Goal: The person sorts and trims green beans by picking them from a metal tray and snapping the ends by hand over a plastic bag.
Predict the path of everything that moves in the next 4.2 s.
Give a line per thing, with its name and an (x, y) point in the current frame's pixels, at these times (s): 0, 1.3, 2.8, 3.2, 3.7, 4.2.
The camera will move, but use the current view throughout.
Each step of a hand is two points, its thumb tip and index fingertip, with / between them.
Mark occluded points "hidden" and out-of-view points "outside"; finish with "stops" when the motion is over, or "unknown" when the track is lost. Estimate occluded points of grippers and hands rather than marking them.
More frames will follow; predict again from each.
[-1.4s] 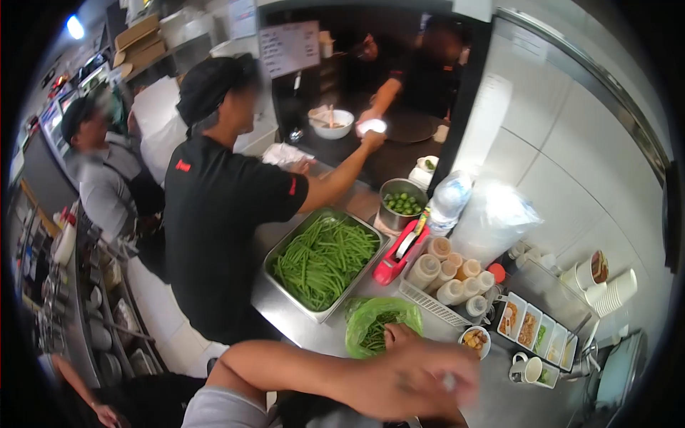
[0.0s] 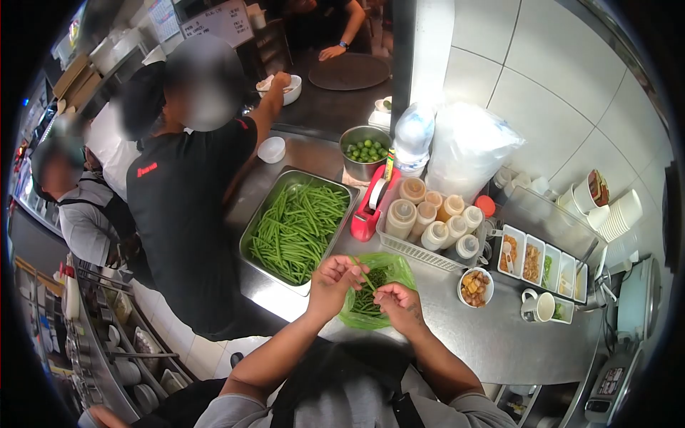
green bean: (364, 277) (371, 293) hidden hidden hidden hidden
left hand: (357, 269)/(357, 264) (361, 299)/(365, 291) (330, 284)/(329, 280) (287, 257)/(281, 252) (363, 300)/(367, 286) (361, 295)/(364, 288)
right hand: (377, 294)/(374, 295) (382, 298)/(382, 293) (391, 282)/(392, 283) (380, 293)/(379, 282) (377, 299)/(378, 293) (377, 297)/(379, 289)

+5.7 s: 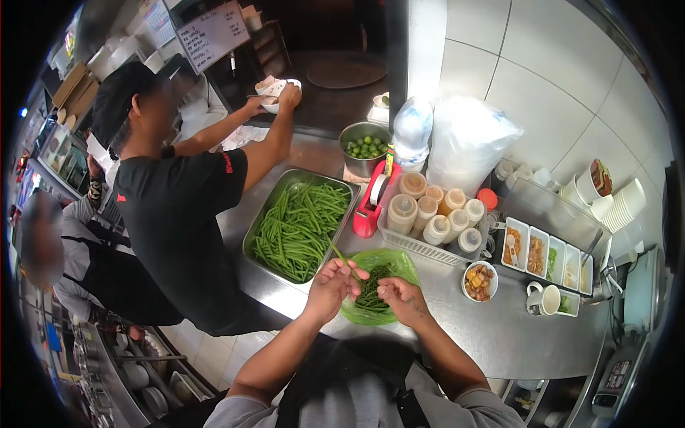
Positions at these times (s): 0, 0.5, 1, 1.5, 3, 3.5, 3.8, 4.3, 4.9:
green bean: (345, 261) (367, 285) hidden hidden hidden hidden hidden hidden hidden
green bean: hidden hidden hidden hidden (379, 283) (367, 289) (367, 290) (378, 285) (374, 289)
left hand: (346, 265)/(353, 267) (360, 279)/(368, 278) (338, 268)/(339, 268) (350, 266)/(351, 258) (374, 291)/(375, 287) (357, 278)/(362, 278) (353, 277)/(359, 274) (357, 279)/(366, 278) (355, 283)/(363, 280)
right hand: (378, 289)/(377, 283) (374, 292)/(373, 294) (383, 286)/(383, 290) (382, 293)/(385, 284) (386, 280)/(386, 285) (372, 298)/(369, 293) (374, 293)/(371, 292) (386, 285)/(384, 285) (403, 265)/(401, 267)

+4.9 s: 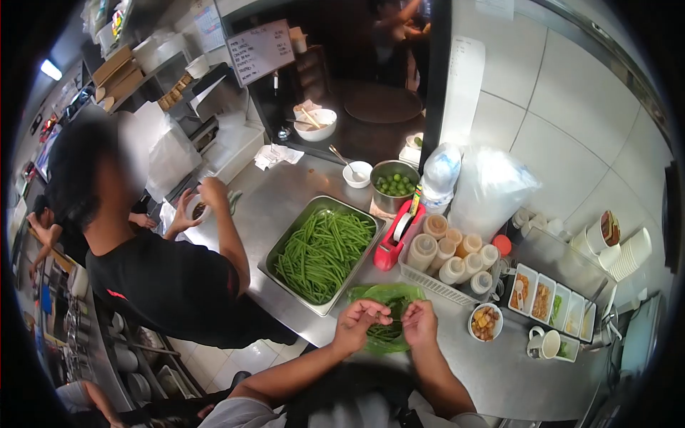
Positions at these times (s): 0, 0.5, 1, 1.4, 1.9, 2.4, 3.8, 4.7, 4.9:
left hand: (373, 310)/(380, 308) (320, 253)/(325, 244) (388, 319)/(393, 306) (389, 312)/(392, 314) (375, 298)/(384, 299) (346, 286)/(350, 279) (390, 339)/(393, 335) (400, 320)/(397, 318) (402, 319)/(402, 313)
right hand: (417, 300)/(415, 301) (393, 313)/(396, 302) (403, 317)/(405, 314) (422, 300)/(420, 301) (390, 317)/(388, 319) (394, 323)/(396, 325) (393, 315)/(396, 314) (420, 325)/(420, 319) (422, 320)/(423, 316)

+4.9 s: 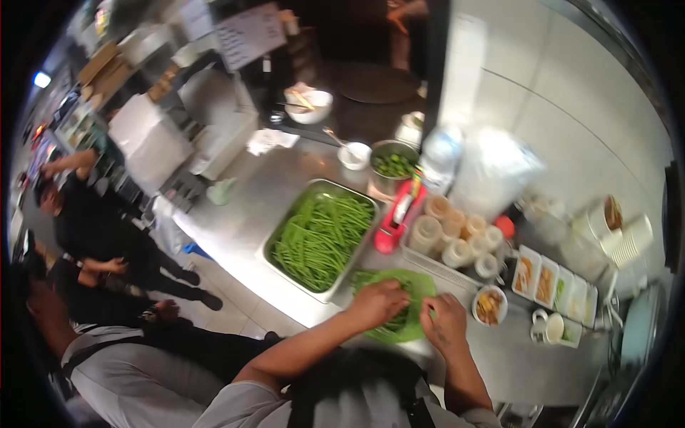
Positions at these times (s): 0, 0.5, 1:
left hand: (407, 306)/(407, 300) (388, 286)/(394, 286) (379, 291)/(386, 290)
right hand: (427, 306)/(428, 302) (414, 301)/(410, 298) (405, 309)/(400, 309)

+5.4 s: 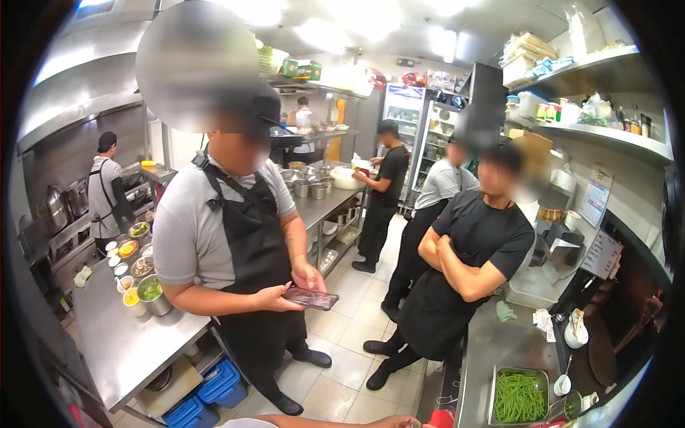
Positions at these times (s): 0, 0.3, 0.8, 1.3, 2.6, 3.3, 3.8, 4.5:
green bean: hidden hidden (391, 422) outside outside outside outside outside

